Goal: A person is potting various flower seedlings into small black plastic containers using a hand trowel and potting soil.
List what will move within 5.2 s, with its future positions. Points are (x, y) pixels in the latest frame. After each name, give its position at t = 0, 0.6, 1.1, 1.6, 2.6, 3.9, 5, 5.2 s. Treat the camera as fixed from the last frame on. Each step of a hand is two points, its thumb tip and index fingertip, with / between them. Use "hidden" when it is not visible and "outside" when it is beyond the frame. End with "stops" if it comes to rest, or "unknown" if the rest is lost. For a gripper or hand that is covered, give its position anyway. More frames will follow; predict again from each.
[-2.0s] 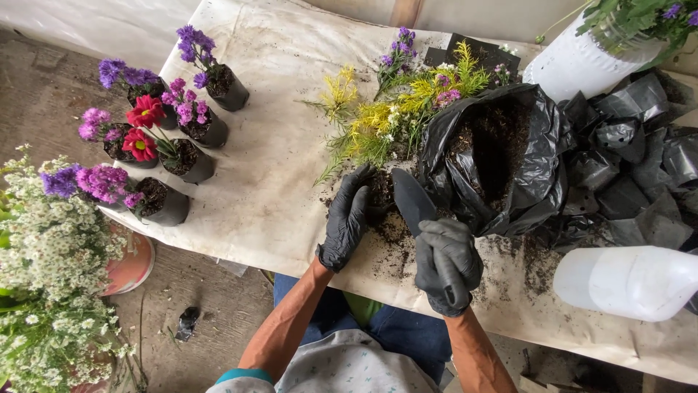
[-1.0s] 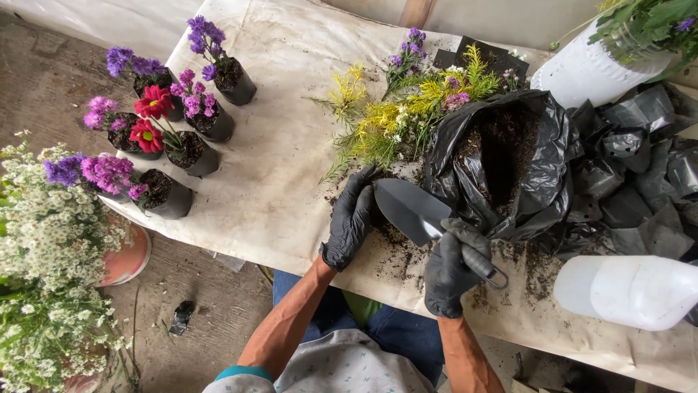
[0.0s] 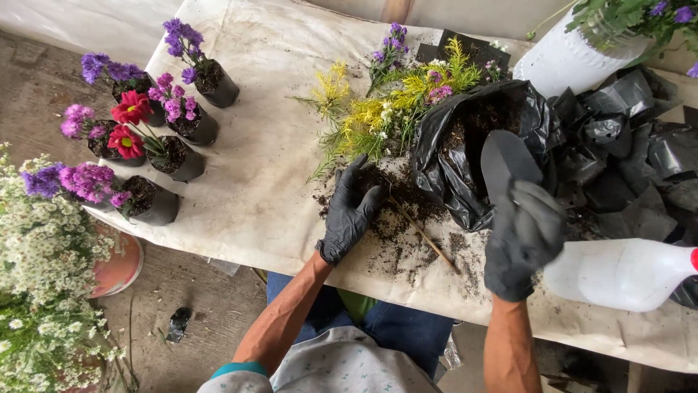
black hand trowel: (513, 180) (473, 193) stops
thin wooden stick: (425, 237) (425, 237) (394, 202) (422, 229) (373, 169) (378, 177) stops
left hand: (383, 187)/(369, 154) (387, 182)/(376, 156) (390, 212)/(360, 151) (372, 215)/(360, 157) stops
right hand: (502, 196)/(507, 201) (434, 271)/(415, 255) (411, 230)/(410, 214) (465, 230)/(470, 219) (381, 169)/(384, 166) (361, 178)/(366, 179) (366, 177)/(376, 172) (367, 177)/(378, 171)

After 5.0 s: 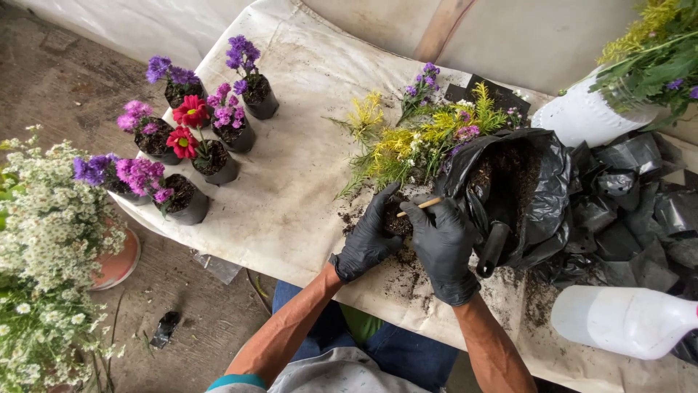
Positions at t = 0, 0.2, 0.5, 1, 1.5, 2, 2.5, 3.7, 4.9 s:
thin wooden stick: (422, 205) (425, 207) (453, 212) (417, 284) (430, 270) stops
pink flower sprig: (467, 131) (467, 131) (467, 131) (467, 131) (467, 131) (459, 122) (411, 98) (435, 115) (402, 208)
left hand: (406, 241)/(405, 179) (404, 240)/(406, 179) (408, 237)/(396, 176) (403, 174)/(405, 162) (439, 140)/(433, 148) (453, 132)/(433, 141) (422, 114)/(422, 122) (427, 146)/(428, 155) (382, 216)/(387, 207)
right hand: (404, 202)/(415, 199) (406, 202)/(418, 198) (439, 204)/(448, 202) (418, 284)/(408, 265) (429, 290)/(422, 270) (436, 290)/(433, 275) (434, 286)/(430, 271) stops

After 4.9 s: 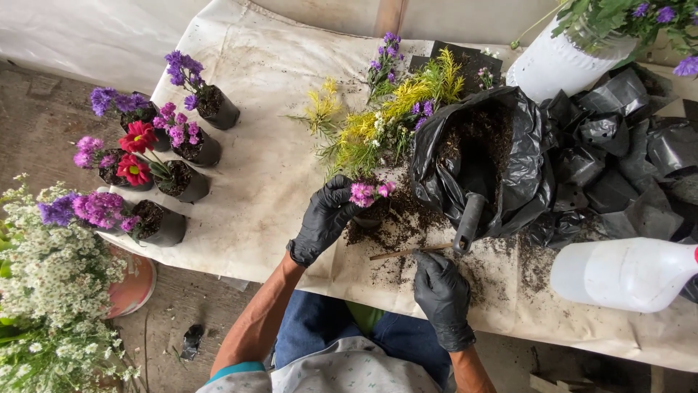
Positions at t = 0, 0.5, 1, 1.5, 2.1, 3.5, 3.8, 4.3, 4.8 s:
thin wooden stick: (411, 251) (414, 247) (442, 242) (434, 243) (417, 261) (434, 278) (418, 241) (390, 208) hidden
small black plastic pot of soil: (370, 211) (370, 211) (370, 211) (370, 211) (370, 211) (359, 219) (358, 214) (325, 207) (282, 224)
pink flower sprig: (369, 193) (364, 192) (364, 189) (362, 192) (362, 193) (359, 198) (353, 197) (301, 204) (245, 219)
left hand: (354, 204)/(357, 194) (354, 205)/(350, 198) (354, 204)/(350, 188) (355, 204)/(351, 199) (356, 205)/(351, 191) (344, 208)/(353, 194) (372, 232)/(336, 181) (341, 225)/(290, 181) (296, 231)/(244, 190)
right hand: (423, 263)/(414, 252) (435, 265)/(408, 240) (430, 237)/(431, 232) (424, 233)/(429, 227) (407, 251)/(415, 246) (427, 267)/(439, 263) (405, 254)/(425, 223) (393, 230)/(403, 204) (287, 244)/(287, 201)

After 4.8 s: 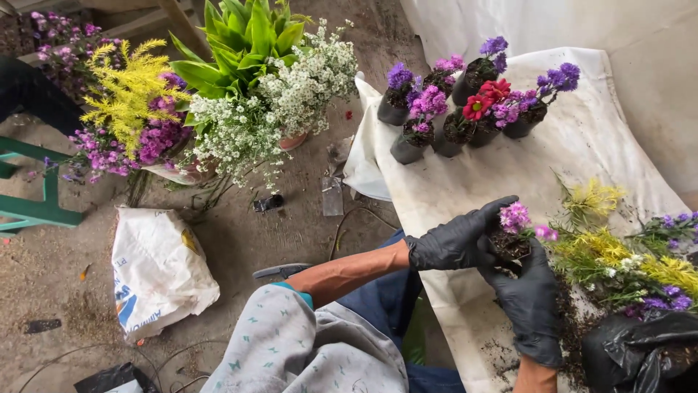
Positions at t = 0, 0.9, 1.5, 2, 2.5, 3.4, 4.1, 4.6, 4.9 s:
small black plastic pot of soil: (508, 246) (611, 148) (553, 56) (528, 67) stops
pink flower sprig: (521, 222) (656, 117) (573, 20) (546, 39) (542, 41) stops
left hand: (500, 258)/(515, 197) (488, 200)/(490, 176) (486, 183)/(490, 170) (485, 185)/(491, 171) (482, 186)/(489, 174) (479, 178)/(483, 171) (471, 190)/(478, 178) (475, 191)/(484, 178) (476, 192)/(484, 178)
right hand: (479, 255)/(507, 230) (562, 145)/(607, 141) (528, 70)/(555, 46) (512, 80)/(534, 50) (515, 80)/(531, 43) (591, 153)/(616, 153) (494, 279)/(489, 281) (487, 275)/(484, 279) (484, 275)/(483, 278)

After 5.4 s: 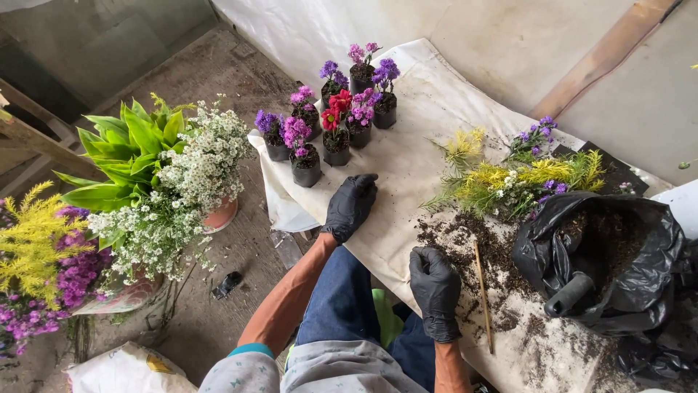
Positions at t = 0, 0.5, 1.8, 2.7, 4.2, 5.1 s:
thin wooden stick: (483, 296) (483, 296) (483, 296) (489, 278) (555, 348) (563, 333)
left hand: (373, 188)/(376, 176) (373, 187)/(375, 176) (373, 182)/(378, 175) (375, 182)/(379, 176) (472, 345)/(516, 305) (471, 301)/(479, 261)
right hand: (414, 255)/(414, 253) (415, 257)/(413, 254) (414, 254)/(413, 252) (500, 317)/(503, 311) (552, 360)/(557, 361) (554, 362)/(557, 357)

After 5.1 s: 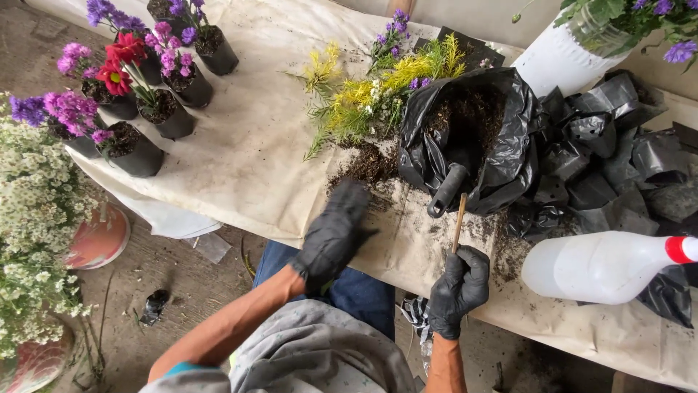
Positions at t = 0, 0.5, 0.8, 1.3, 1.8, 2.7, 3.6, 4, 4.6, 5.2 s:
thin wooden stick: (458, 227) (453, 224) (448, 224) (437, 242) (489, 264) (419, 218) (420, 212) (420, 209) (420, 208) (413, 201)
loose potting soil: (369, 169) (373, 164) (374, 185) (382, 178) (396, 192) (392, 201) (391, 206) (387, 205) (386, 203) (393, 214)
left hand: (376, 230)/(370, 188) (382, 181)/(345, 141) (398, 171)/(390, 134) (396, 195)/(407, 172) (402, 188)/(403, 168) (395, 189)/(385, 156) (386, 187)/(386, 158) (394, 179)/(374, 142) (395, 179)/(407, 155) (401, 200)/(408, 195)
right hand: (455, 257)/(457, 252) (452, 253)/(453, 249) (450, 255)/(452, 249) (448, 273)/(451, 265) (474, 303)/(485, 296) (426, 253)/(425, 244) (429, 243)/(427, 234) (434, 237)/(436, 234) (435, 238)/(435, 234) (428, 234)/(426, 229)

